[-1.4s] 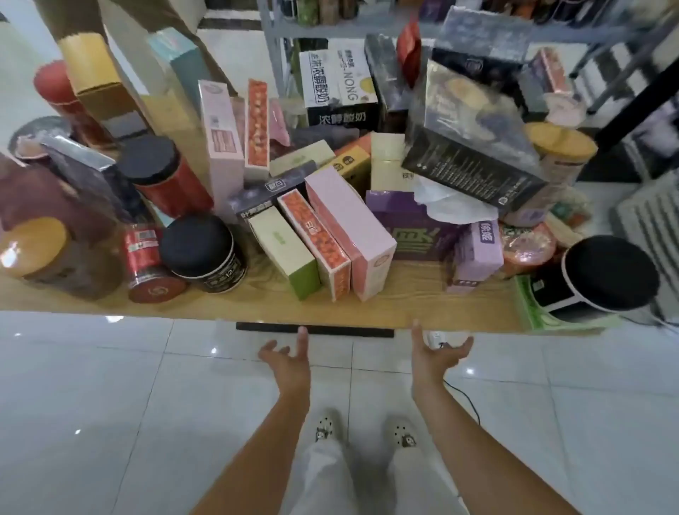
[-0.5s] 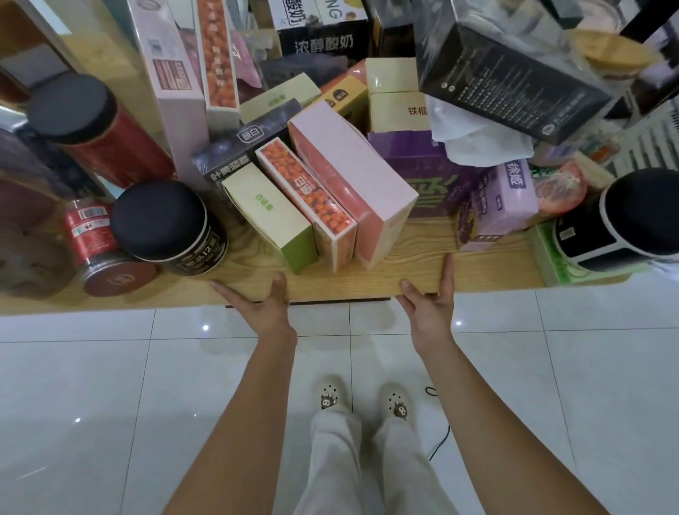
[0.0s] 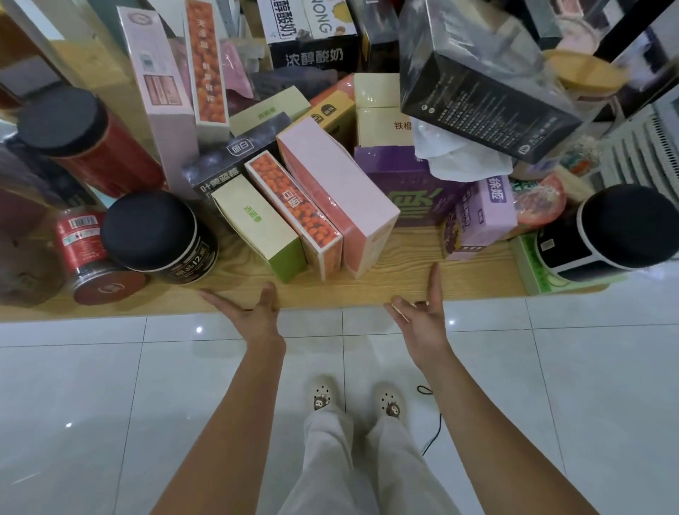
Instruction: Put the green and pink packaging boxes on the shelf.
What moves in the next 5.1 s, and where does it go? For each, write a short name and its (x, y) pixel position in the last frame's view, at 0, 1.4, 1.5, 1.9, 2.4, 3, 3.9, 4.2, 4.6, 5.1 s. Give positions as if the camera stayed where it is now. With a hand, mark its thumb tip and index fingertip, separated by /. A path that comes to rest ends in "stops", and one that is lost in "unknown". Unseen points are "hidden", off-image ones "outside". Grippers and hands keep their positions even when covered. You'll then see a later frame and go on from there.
green and cream box: (260, 228) (260, 228) (260, 228) (260, 228) (260, 228) (260, 228) (278, 260) (277, 273) (284, 289) (275, 292)
pink blossom box: (339, 195) (339, 195) (339, 195) (339, 195) (339, 195) (339, 195) (351, 223) (363, 229) (386, 244) (427, 266)
left hand: (272, 285)/(204, 288) (208, 324)/(171, 303) (167, 325)/(144, 305) (75, 306)/(71, 300) (61, 291)/(72, 288) (62, 312)/(79, 313) (247, 283)/(278, 224) (254, 286)/(282, 244) (279, 316)/(290, 257) (258, 324)/(230, 284)
right hand: (392, 301)/(428, 264) (306, 319)/(357, 290) (261, 317)/(312, 293) (198, 299)/(222, 276) (218, 296)/(230, 275) (226, 322)/(242, 290) (357, 264)/(412, 222) (382, 260)/(413, 236) (382, 259)/(431, 227) (468, 262)/(487, 244)

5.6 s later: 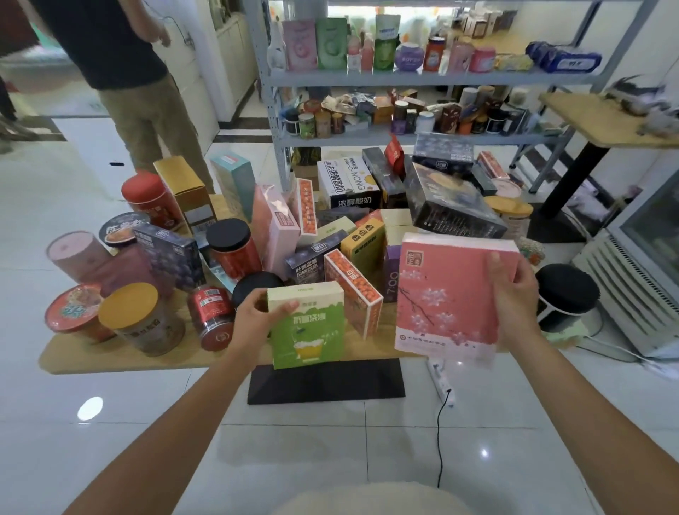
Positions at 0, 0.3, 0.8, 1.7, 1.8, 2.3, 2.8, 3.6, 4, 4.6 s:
green and cream box: (307, 325) (189, 285) outside hidden hidden hidden hidden hidden hidden hidden
pink blossom box: (453, 297) (323, 227) outside hidden hidden hidden hidden hidden hidden hidden
left hand: (296, 303)/(283, 294) (145, 259)/(137, 252) outside unknown
right hand: (490, 248)/(494, 249) (327, 149)/(328, 161) outside unknown

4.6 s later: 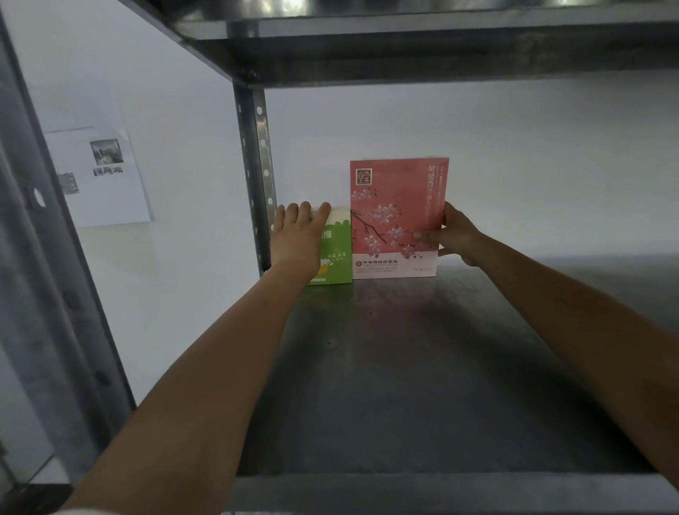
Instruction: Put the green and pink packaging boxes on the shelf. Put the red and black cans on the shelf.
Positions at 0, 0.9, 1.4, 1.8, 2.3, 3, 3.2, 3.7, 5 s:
green and cream box: (329, 246) (303, 236) stops
left hand: (313, 254)/(325, 205) (358, 214)/(352, 183) unknown
right hand: (409, 236)/(423, 210) (501, 250)/(505, 242) unknown

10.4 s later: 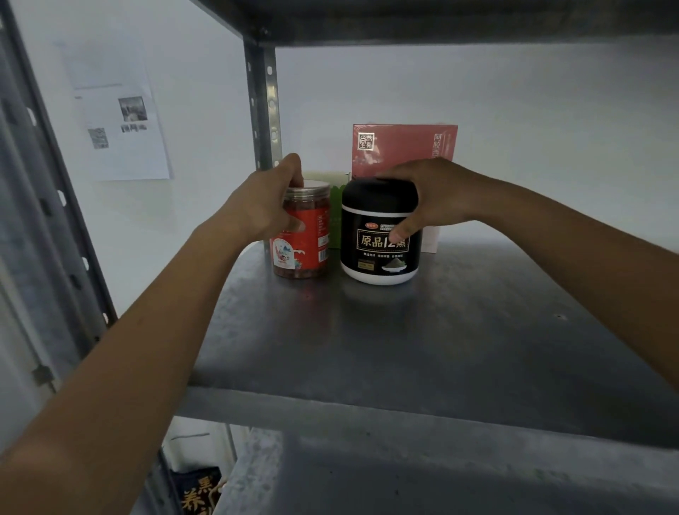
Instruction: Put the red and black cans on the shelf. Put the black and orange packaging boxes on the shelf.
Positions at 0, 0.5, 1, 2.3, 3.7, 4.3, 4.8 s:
clear can with red label: (301, 230) (305, 228) (400, 271) hidden hidden hidden hidden
black can with white trim: (381, 230) (371, 228) (484, 263) hidden hidden hidden hidden
left hand: (301, 226)/(300, 185) (308, 225)/(303, 186) (617, 410)/(612, 318) unknown
right hand: (387, 241)/(370, 181) (384, 237)/(365, 179) outside unknown

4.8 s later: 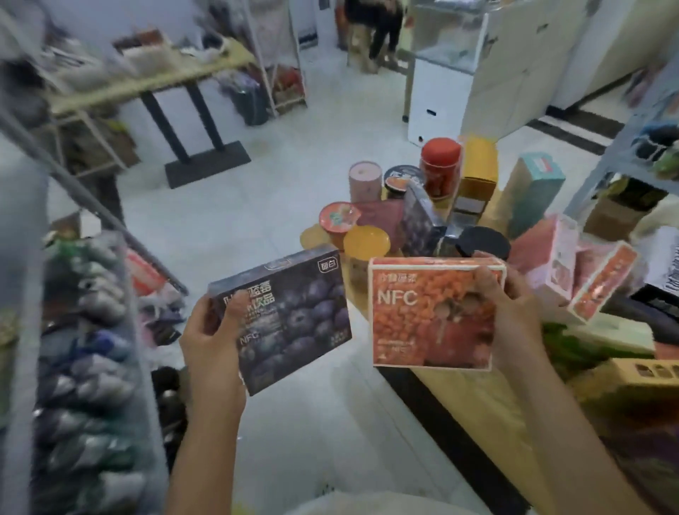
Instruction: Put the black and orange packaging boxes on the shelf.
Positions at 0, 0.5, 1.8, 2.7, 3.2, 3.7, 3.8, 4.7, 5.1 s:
dark blueberry drink box: (284, 317) outside hidden hidden hidden hidden hidden hidden hidden
orange NFC box: (435, 313) (180, 257) hidden hidden hidden hidden hidden hidden hidden
left hand: (244, 291)/(241, 286) outside unknown
right hand: (477, 263)/(472, 255) (177, 183)/(176, 184) unknown

